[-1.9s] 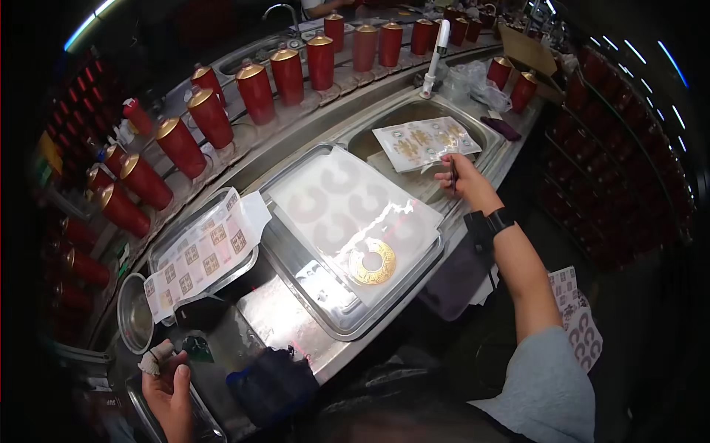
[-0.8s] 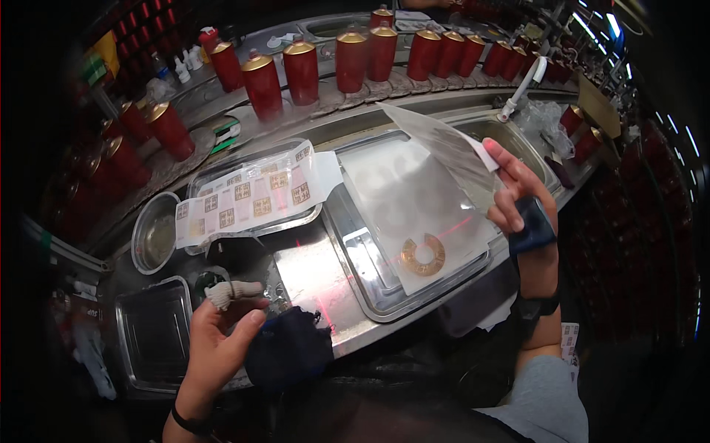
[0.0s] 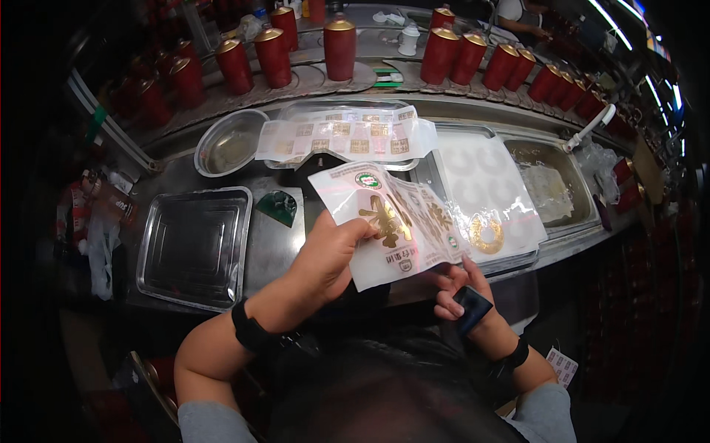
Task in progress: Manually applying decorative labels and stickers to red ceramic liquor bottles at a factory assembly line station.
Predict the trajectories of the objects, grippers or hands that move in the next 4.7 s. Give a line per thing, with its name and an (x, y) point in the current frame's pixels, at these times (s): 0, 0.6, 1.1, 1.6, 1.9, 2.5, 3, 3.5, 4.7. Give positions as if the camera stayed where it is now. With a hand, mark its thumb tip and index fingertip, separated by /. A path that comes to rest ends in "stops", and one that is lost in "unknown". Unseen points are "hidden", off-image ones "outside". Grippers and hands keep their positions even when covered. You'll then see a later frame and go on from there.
single decal sheet with gold characters: (388, 225) (199, 230) (183, 240) (182, 242) (185, 246) (186, 230) stops
stack of decal sheets with gold characters: (546, 192) (546, 192) (546, 192) (546, 192) (546, 192) (546, 192) (546, 192) (522, 176) (544, 164)
small blue squeegee: (472, 308) (308, 283) (254, 306) (251, 328) (252, 327) (474, 265) (564, 221) (546, 198) hidden
left hand: (375, 227)/(383, 198) (153, 236)/(161, 201) (146, 241)/(141, 225) (142, 240)/(144, 223) (140, 240)/(139, 225) (150, 227)/(142, 207) (179, 208)/(172, 183) (185, 193)/(179, 172) (530, 181)/(520, 153)
right hand: (463, 259)/(443, 260) (273, 258)/(265, 232) (220, 281)/(223, 257) (223, 306)/(214, 284) (218, 307)/(216, 292) (266, 244)/(271, 230) (559, 195)/(560, 201) (532, 188)/(531, 174) (501, 158)/(503, 148)

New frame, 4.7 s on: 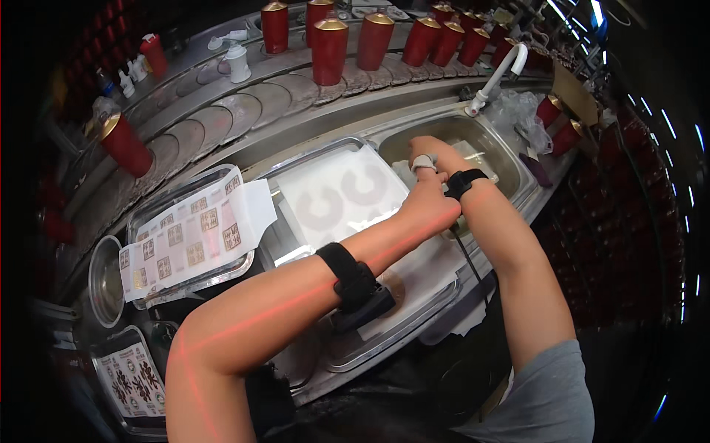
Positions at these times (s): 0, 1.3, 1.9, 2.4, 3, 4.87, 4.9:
stack of decal sheets with gold characters: (466, 158) (460, 168) (470, 155) (471, 155) (462, 154) (445, 145) (445, 145)
small blue squeegee: hidden (440, 178) hidden hidden hidden (472, 151) (474, 149)
left hand: (452, 212)/(431, 170) (482, 193)/(460, 184) (460, 158)/(472, 171) (452, 156)/(464, 170) (472, 163)/(475, 178) (518, 187)/(504, 176) (522, 187)/(509, 175)
right hand: (413, 165)/(412, 150) (428, 166)/(423, 151) (425, 160)/(418, 144) (428, 184)/(423, 171) (438, 210)/(432, 197) (447, 143)/(447, 136) (450, 141)/(451, 134)

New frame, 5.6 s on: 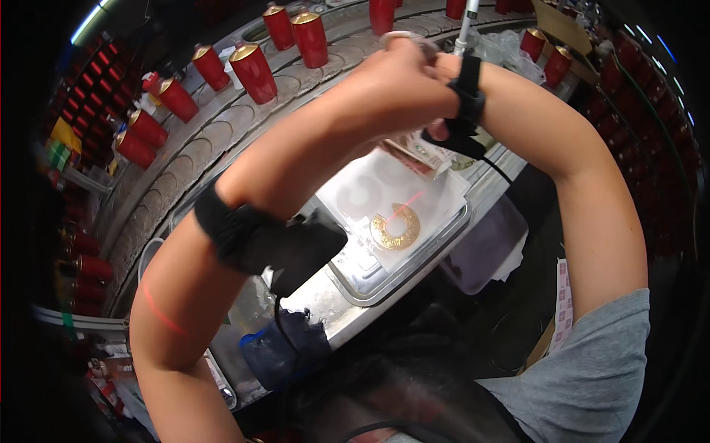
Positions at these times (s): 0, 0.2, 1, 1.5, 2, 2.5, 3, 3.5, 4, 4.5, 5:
stack of decal sheets with gold characters: (413, 156) (372, 188) (355, 140) (369, 163) (318, 212) (326, 208) (325, 210) (320, 215) (325, 208) (331, 203) (344, 195)
small blue squeegee: hidden hidden (313, 153) (309, 169) (430, 152) (437, 185) stops
left hand: (458, 111)/(439, 82) (390, 153)/(363, 117) (336, 194)/(325, 139) (329, 214)/(318, 168) (275, 278)/(267, 246) (280, 252)/(276, 245) (282, 246)/(276, 244) (272, 247)/(274, 248) (277, 246)/(276, 236) (272, 234)/(268, 233) (293, 226)/(286, 224)
right hand: (377, 94)/(385, 91) (325, 110)/(337, 109) (296, 133)/(294, 130) (287, 138)/(286, 129) (399, 123)/(404, 117) (396, 160)/(409, 170) (398, 160)/(412, 165) (401, 163)/(405, 163) (399, 168)/(393, 163) (402, 173)/(396, 161) (404, 169)/(398, 156)

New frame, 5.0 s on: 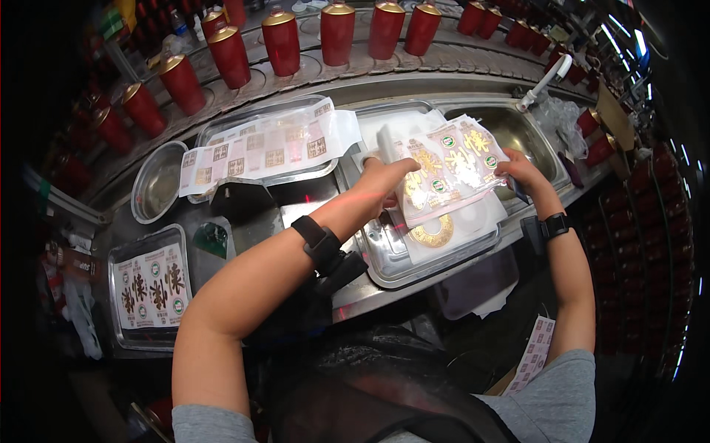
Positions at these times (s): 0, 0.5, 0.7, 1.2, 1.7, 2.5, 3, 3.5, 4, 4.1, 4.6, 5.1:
stack of decal sheets with gold characters: (442, 168) (438, 169) (441, 169) (449, 165) (425, 119) (128, 295) (128, 285) stops
small blue squeegee: (518, 190) (513, 191) (513, 191) (514, 192) (541, 171) (184, 334) (263, 283) (358, 222) (353, 217) (347, 223) (305, 251) (257, 284)
red ceramic bottle with gold top: hidden hidden hidden hidden (74, 161) (74, 161) (74, 161) (164, 88) (193, 82) (186, 89) (160, 212) (170, 242)
left hand: (415, 170)/(388, 170) (390, 168)/(371, 170) (404, 175)/(373, 174) (406, 166)/(391, 154) (357, 116)/(361, 110) (106, 308)/(109, 286) (110, 261)/(101, 248) (186, 92)/(162, 83) (200, 65)/(179, 63) (189, 69)/(172, 68) (125, 180)/(147, 176) (131, 237)/(150, 216)
right hand: (496, 169)/(490, 157) (493, 171)/(486, 156) (496, 173)/(489, 159) (494, 166)/(490, 152) (519, 138)/(507, 127) (153, 304)/(150, 289) (190, 269)/(188, 267) (358, 217)/(356, 202) (354, 208)/(355, 198) (347, 211)/(346, 204) (219, 239)/(220, 207) (228, 256)/(216, 253)

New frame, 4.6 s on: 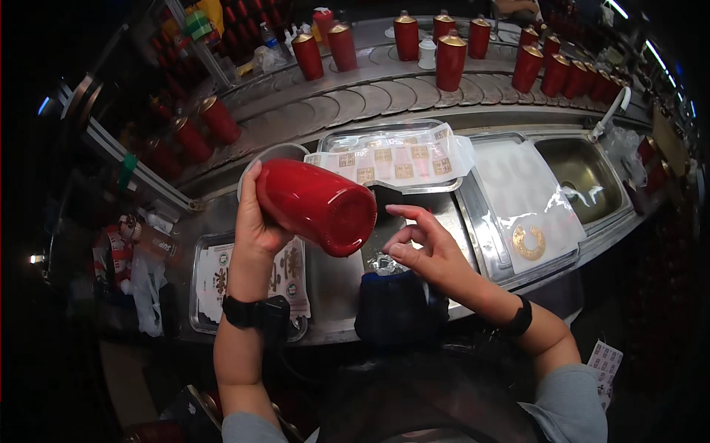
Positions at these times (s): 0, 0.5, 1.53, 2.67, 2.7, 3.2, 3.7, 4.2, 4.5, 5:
small blue squeegee: (475, 278) (421, 310) (552, 228) hidden hidden hidden hidden hidden hidden hidden
red ceramic bottle with gold top: (313, 205) (337, 245) (327, 261) (334, 253) (335, 253) (327, 253) stops
gold ring-shaped decal: (529, 241) (529, 241) (519, 206) (354, 245) (340, 251) (288, 264) (231, 247) (227, 225) (226, 218) (219, 216)
left hand: (257, 158)/(287, 161) (258, 227)/(288, 207) (336, 282)/(307, 245) (349, 280)/(296, 227) (350, 279)/(304, 225) (333, 321)/(349, 320) (293, 259)/(284, 242) (292, 258)/(276, 225) stops
right hand: (390, 251)/(389, 213) (395, 273)/(369, 265) (533, 212)/(543, 194) (414, 249)/(400, 226) (403, 256)/(388, 232) (372, 285)/(353, 250) (334, 243)/(327, 220) (317, 247)/(322, 219) (312, 242)/(318, 215) (308, 236)/(306, 219)

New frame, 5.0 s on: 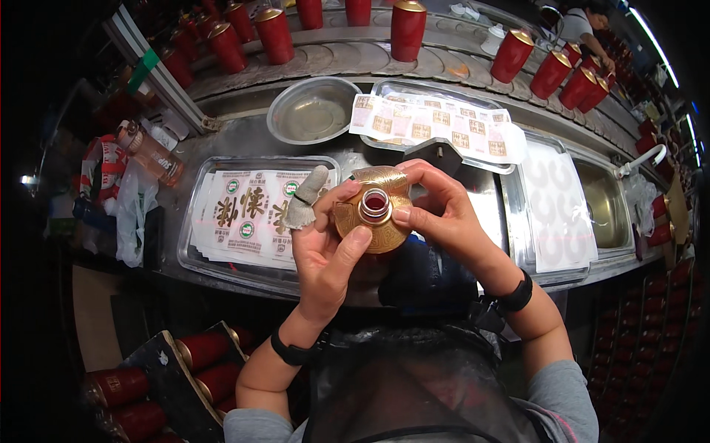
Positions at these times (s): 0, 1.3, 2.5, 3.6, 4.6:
red ceramic bottle with gold top: (374, 217) (379, 216) (403, 213) (393, 210) (372, 202)
gold ring-shaped decal: (375, 208) (372, 209) (381, 205) (371, 199) (367, 196)
left hand: (365, 234)/(353, 183) (355, 211)/(337, 165) (357, 196)/(349, 161) (365, 279)/(323, 194) (395, 257)/(356, 212)
right hand: (396, 214)/(392, 188) (396, 208)/(392, 182) (395, 231)/(397, 177) (388, 225)/(392, 177) (392, 197)/(389, 177)

